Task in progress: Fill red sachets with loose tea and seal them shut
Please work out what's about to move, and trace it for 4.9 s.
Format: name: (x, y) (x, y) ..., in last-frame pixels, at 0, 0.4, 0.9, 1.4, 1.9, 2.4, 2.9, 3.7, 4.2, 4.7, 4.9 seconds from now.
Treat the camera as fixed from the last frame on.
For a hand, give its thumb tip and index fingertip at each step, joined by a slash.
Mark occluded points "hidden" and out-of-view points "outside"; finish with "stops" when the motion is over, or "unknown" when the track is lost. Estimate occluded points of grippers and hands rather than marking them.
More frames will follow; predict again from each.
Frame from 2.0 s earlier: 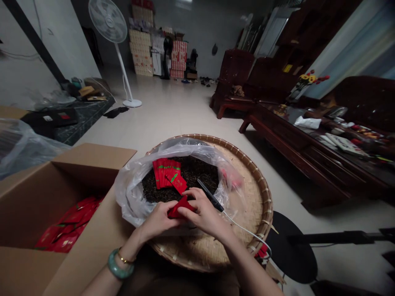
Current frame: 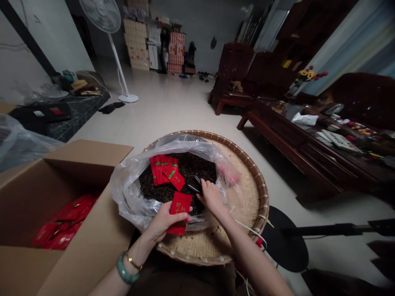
red tea sachet with green stripe: (177, 180) (177, 180) (177, 180) (177, 180) (177, 180) (177, 180) (177, 180) (176, 177) (177, 178) (177, 195) (173, 207)
black handheld heat sealer with white cord: (203, 189) (211, 191) (194, 197) (194, 197) (194, 196) (204, 187) stops
left hand: (189, 214)/(187, 206) (188, 212)/(185, 205) (190, 215)/(188, 209) (190, 215)/(187, 210) (189, 214)/(186, 209) (189, 214)/(186, 210) (177, 209)/(174, 205) (126, 249)/(125, 254) unknown
right hand: (200, 194)/(202, 181) (206, 192)/(202, 180) (193, 203)/(183, 196) (194, 203)/(185, 196) (194, 202)/(187, 195) (196, 183)/(195, 179) (184, 181)/(183, 188) (191, 181)/(187, 179) (192, 179)/(188, 178) (191, 189)/(184, 183) (189, 202)/(181, 193)

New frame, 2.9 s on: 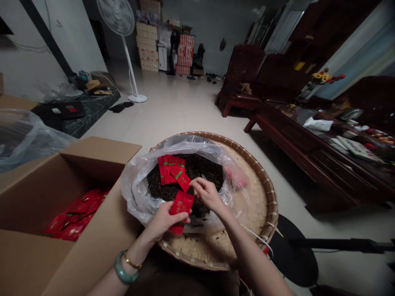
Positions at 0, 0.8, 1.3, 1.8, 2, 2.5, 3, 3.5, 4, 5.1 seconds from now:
red tea sachet with green stripe: (183, 179) (183, 177) (185, 179) (185, 196) (182, 208) (190, 202) (188, 204) (190, 199) (186, 207) (166, 196)
left hand: (185, 210)/(182, 206) (132, 245)/(130, 250) unknown
right hand: (192, 182)/(190, 189) (198, 182)/(194, 180) (199, 181)/(195, 179) (199, 191)/(192, 184) (196, 204)/(190, 194) (199, 192)/(196, 179) (203, 196)/(199, 196) (200, 197)/(199, 198) (197, 202)/(185, 201) (190, 206)/(178, 192)

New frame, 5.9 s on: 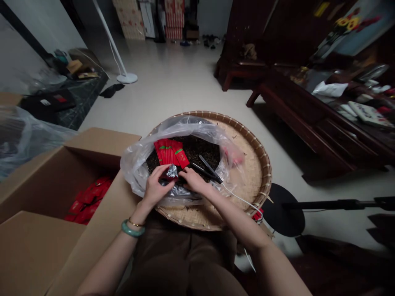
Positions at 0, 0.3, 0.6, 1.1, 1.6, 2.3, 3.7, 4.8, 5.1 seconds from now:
red tea sachet with green stripe: (170, 173) (167, 175) (170, 173) (175, 171) (183, 172) (184, 172) (183, 174) (181, 172) (172, 172)
handful of dark loose tea leaves: hidden hidden (187, 176) (192, 172) (199, 169) (194, 164) hidden hidden hidden
left hand: (173, 178)/(172, 165) (172, 178)/(169, 166) (174, 176)/(172, 165) (178, 174)/(177, 164) (183, 175)/(183, 165) (184, 176)/(186, 164) (184, 179)/(186, 167) (183, 178)/(183, 167) (178, 172)/(175, 162)
right hand: (186, 185)/(178, 178) (188, 181)/(185, 175) (191, 177)/(186, 170) (195, 164)/(193, 163) (201, 161)/(199, 160) (206, 156)/(193, 155) (193, 173)/(185, 167) (191, 170)/(181, 160) (193, 182)/(187, 174)

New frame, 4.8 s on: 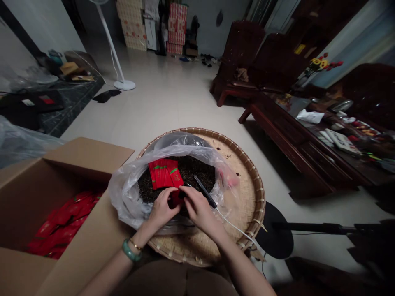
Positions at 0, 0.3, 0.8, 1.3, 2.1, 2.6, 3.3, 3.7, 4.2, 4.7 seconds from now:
red tea sachet with green stripe: (176, 198) (166, 197) (166, 196) (169, 197) (174, 201) (175, 202) stops
left hand: (178, 203)/(178, 191) (172, 197)/(170, 186) (170, 197)/(167, 183) (174, 199)/(173, 184) (174, 201)/(177, 188) (175, 203)/(178, 188) (179, 207)/(181, 198) stops
right hand: (187, 199)/(178, 187) (188, 207)/(181, 197) (181, 207)/(178, 204) (191, 193)/(189, 190) (181, 198)/(178, 191) (180, 202)/(175, 194) (187, 204)/(181, 200) (186, 207)/(182, 198) (185, 203)/(182, 201) (185, 202)/(182, 201)

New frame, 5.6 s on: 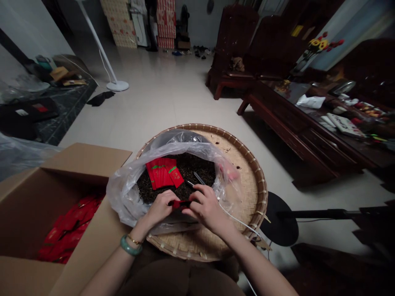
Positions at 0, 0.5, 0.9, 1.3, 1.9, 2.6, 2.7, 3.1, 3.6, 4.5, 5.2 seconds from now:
red tea sachet with green stripe: (178, 205) (179, 207) (179, 210) (179, 211) (177, 203) (176, 195) (175, 195) (176, 195) (178, 196) (178, 195) (175, 197)
left hand: (177, 202)/(179, 206) (174, 205)/(181, 206) (175, 207)/(182, 209) (182, 215)/(185, 208) (184, 211)/(181, 204) (172, 196)/(178, 189) (172, 196)/(176, 187) (172, 194)/(174, 191) (176, 195)/(181, 189) (175, 201)/(179, 200) (177, 202)/(179, 201)
right hand: (184, 211)/(189, 209) (184, 211)/(183, 209) (183, 213)/(182, 211) (186, 214)/(183, 212) (191, 187)/(187, 187) (190, 201)/(188, 199) (191, 200)/(190, 198) (195, 196)/(193, 193) (184, 191)/(183, 186) (183, 190)/(180, 185) (185, 198)/(174, 189)

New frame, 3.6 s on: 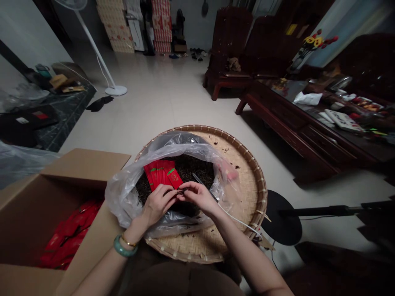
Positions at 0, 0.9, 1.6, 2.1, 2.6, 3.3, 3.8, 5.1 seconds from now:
red tea sachet with green stripe: (176, 197) (176, 197) (173, 199) (177, 204) (179, 203) (182, 204) (180, 199) (183, 198)
left hand: (175, 197)/(179, 191) (174, 202)/(177, 201) (175, 204)/(177, 203) (173, 212)/(176, 210) (177, 196)/(175, 197) (192, 209)/(188, 203) (189, 205)/(185, 199) (191, 206)/(187, 202)
right hand: (182, 193)/(181, 188) (181, 192)/(177, 187) (183, 199)/(172, 191) (185, 213)/(179, 195) (179, 197)/(178, 192) (182, 187)/(184, 193) (202, 190)/(202, 177) (200, 193)/(198, 181)

